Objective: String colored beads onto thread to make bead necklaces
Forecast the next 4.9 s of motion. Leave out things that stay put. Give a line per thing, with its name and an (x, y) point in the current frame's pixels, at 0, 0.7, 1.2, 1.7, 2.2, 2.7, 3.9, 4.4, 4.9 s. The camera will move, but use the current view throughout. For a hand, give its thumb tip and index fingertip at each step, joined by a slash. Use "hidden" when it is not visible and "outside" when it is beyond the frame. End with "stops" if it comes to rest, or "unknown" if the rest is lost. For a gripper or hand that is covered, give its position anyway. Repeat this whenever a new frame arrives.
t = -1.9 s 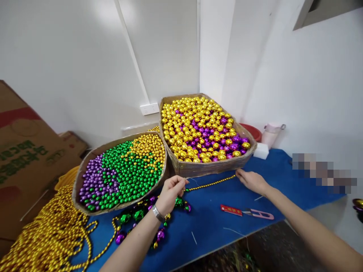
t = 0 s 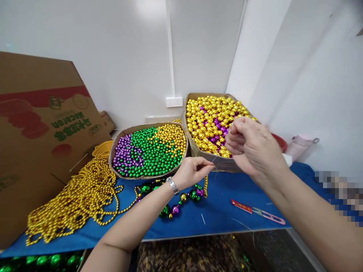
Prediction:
green, purple and gold bead necklace: (177, 201) (176, 190) (182, 190) (193, 197) (195, 195) (196, 201) (213, 211) (224, 217) (221, 218)
left hand: (212, 166)/(213, 165) (229, 106)/(220, 115) (215, 139)/(209, 146) (230, 192)/(228, 194) (211, 172)/(210, 177) (207, 181)/(218, 177) (213, 199)/(220, 189) unknown
right hand: (229, 119)/(238, 131) (262, 1)/(267, 17) unknown

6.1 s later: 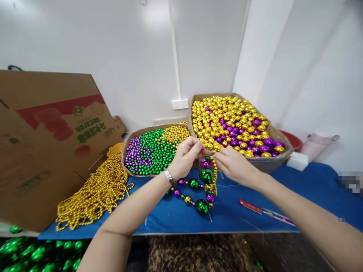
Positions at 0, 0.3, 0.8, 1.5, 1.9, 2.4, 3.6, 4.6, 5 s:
green, purple and gold bead necklace: (199, 187) (191, 180) (183, 180) (193, 201) (197, 195) (193, 200) (196, 207) (196, 200) (195, 203)
left hand: (203, 142)/(201, 148) (199, 103)/(197, 113) (185, 71)/(180, 87) (207, 139)/(204, 145) (214, 135)/(210, 142) (212, 142)/(208, 150) (204, 179)/(204, 185) (193, 175)/(194, 178) (194, 180)/(199, 179)
right hand: (214, 158)/(214, 161) (210, 128)/(222, 132) (200, 107)/(217, 110) (207, 145)/(218, 149) (217, 148)/(224, 155) (213, 165)/(206, 156) (212, 172)/(210, 173) (198, 172)/(198, 175) (201, 178)/(201, 184)

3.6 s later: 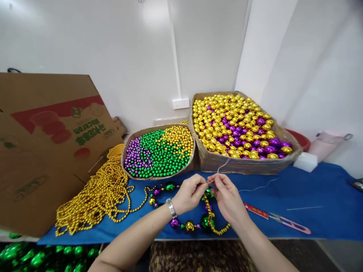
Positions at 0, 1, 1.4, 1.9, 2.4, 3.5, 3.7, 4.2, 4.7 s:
green, purple and gold bead necklace: (199, 215) (197, 207) (196, 210) (197, 206) (194, 208) (192, 211) (192, 210) (191, 209) (193, 206)
left hand: (207, 185)/(206, 191) (195, 181)/(195, 183) (195, 185)/(201, 184) (177, 174)/(178, 180) (182, 180)/(185, 186) (193, 181)/(192, 186) (192, 182)/(192, 187) (182, 181)/(181, 187) (177, 190)/(174, 197)
right hand: (215, 177)/(212, 178) (200, 176)/(199, 179) (203, 183)/(203, 189) (216, 173)/(215, 182) (214, 182)/(212, 190) (187, 189)/(186, 191) (187, 185)/(186, 191) (201, 180)/(200, 186) (209, 173)/(213, 180)

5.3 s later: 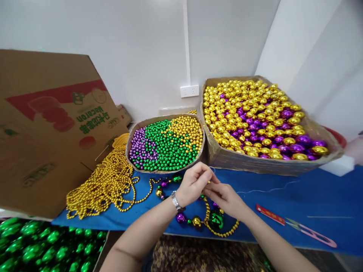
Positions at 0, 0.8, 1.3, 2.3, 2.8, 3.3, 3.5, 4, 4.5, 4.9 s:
green, purple and gold bead necklace: (200, 210) (210, 206) (207, 207) (203, 207) (204, 208) (204, 209) (202, 209) (203, 208) (235, 211) (257, 238)
pink thread snips: (312, 233) (303, 226) (299, 223) (268, 197) (304, 220) stops
flat red tool: (271, 215) (271, 215) (271, 215) (271, 215) (263, 205) (232, 191) (231, 191) (245, 191) (279, 212) (279, 212)
length of white thread: hidden (269, 232) (269, 232) (269, 232) (269, 232) (269, 232) (269, 232) (269, 232) (270, 233) (299, 237)
left hand: (209, 172)/(211, 177) (216, 200)/(222, 196) (213, 198)/(216, 185) (220, 202)/(224, 185) (221, 202)/(223, 181) (222, 206)/(224, 181) (222, 205)/(224, 180) (222, 198)/(223, 173) (255, 183)/(257, 143) (307, 239)/(326, 213)
right hand: (205, 190)/(207, 197) (249, 174)/(245, 175) (309, 228)/(300, 225) (268, 199)/(262, 195) (262, 206)/(257, 204) (224, 190)/(229, 197) (224, 191)/(229, 196) (243, 193)/(240, 188) (273, 231)/(279, 237) (310, 221)/(296, 198)

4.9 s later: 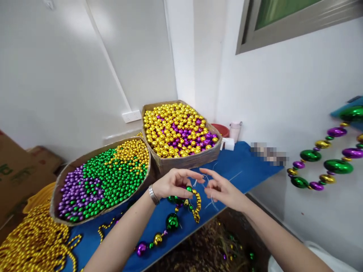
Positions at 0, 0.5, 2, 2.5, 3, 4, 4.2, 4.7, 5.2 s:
length of white thread: (209, 200) (224, 218) hidden (194, 203) (194, 203) (174, 205) (169, 215) (174, 222) (170, 238)
long strand of small gold beads: (101, 231) (101, 231) (101, 231) (101, 231) (101, 231) (94, 234) (92, 235) (91, 226) (93, 233)
left hand: (193, 198)/(202, 178) (192, 188)/(200, 167) unknown
right hand: (204, 187)/(201, 177) (248, 218)/(245, 222) unknown

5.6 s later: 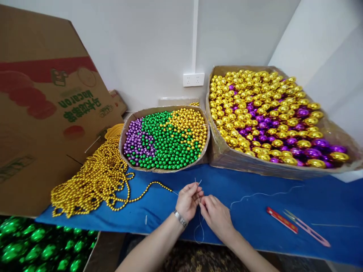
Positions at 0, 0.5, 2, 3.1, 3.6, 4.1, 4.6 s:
length of white thread: (200, 221) (201, 222) (199, 223) (202, 217) (199, 218) (216, 209) (215, 210)
long strand of small gold beads: (146, 189) (146, 190) (139, 202) (140, 204) (146, 201) (171, 217) (169, 223)
left hand: (198, 184)/(197, 184) (203, 194)/(192, 174) (203, 198)/(202, 202) (200, 195)/(201, 199) (195, 206)/(197, 199) (157, 219)/(159, 220) (146, 222)/(148, 222)
right hand: (203, 201)/(203, 207) (205, 196)/(200, 191) (206, 193)/(203, 195) (224, 184)/(219, 185) (201, 197)/(190, 193) (226, 211)/(227, 213) (226, 220)/(228, 223)

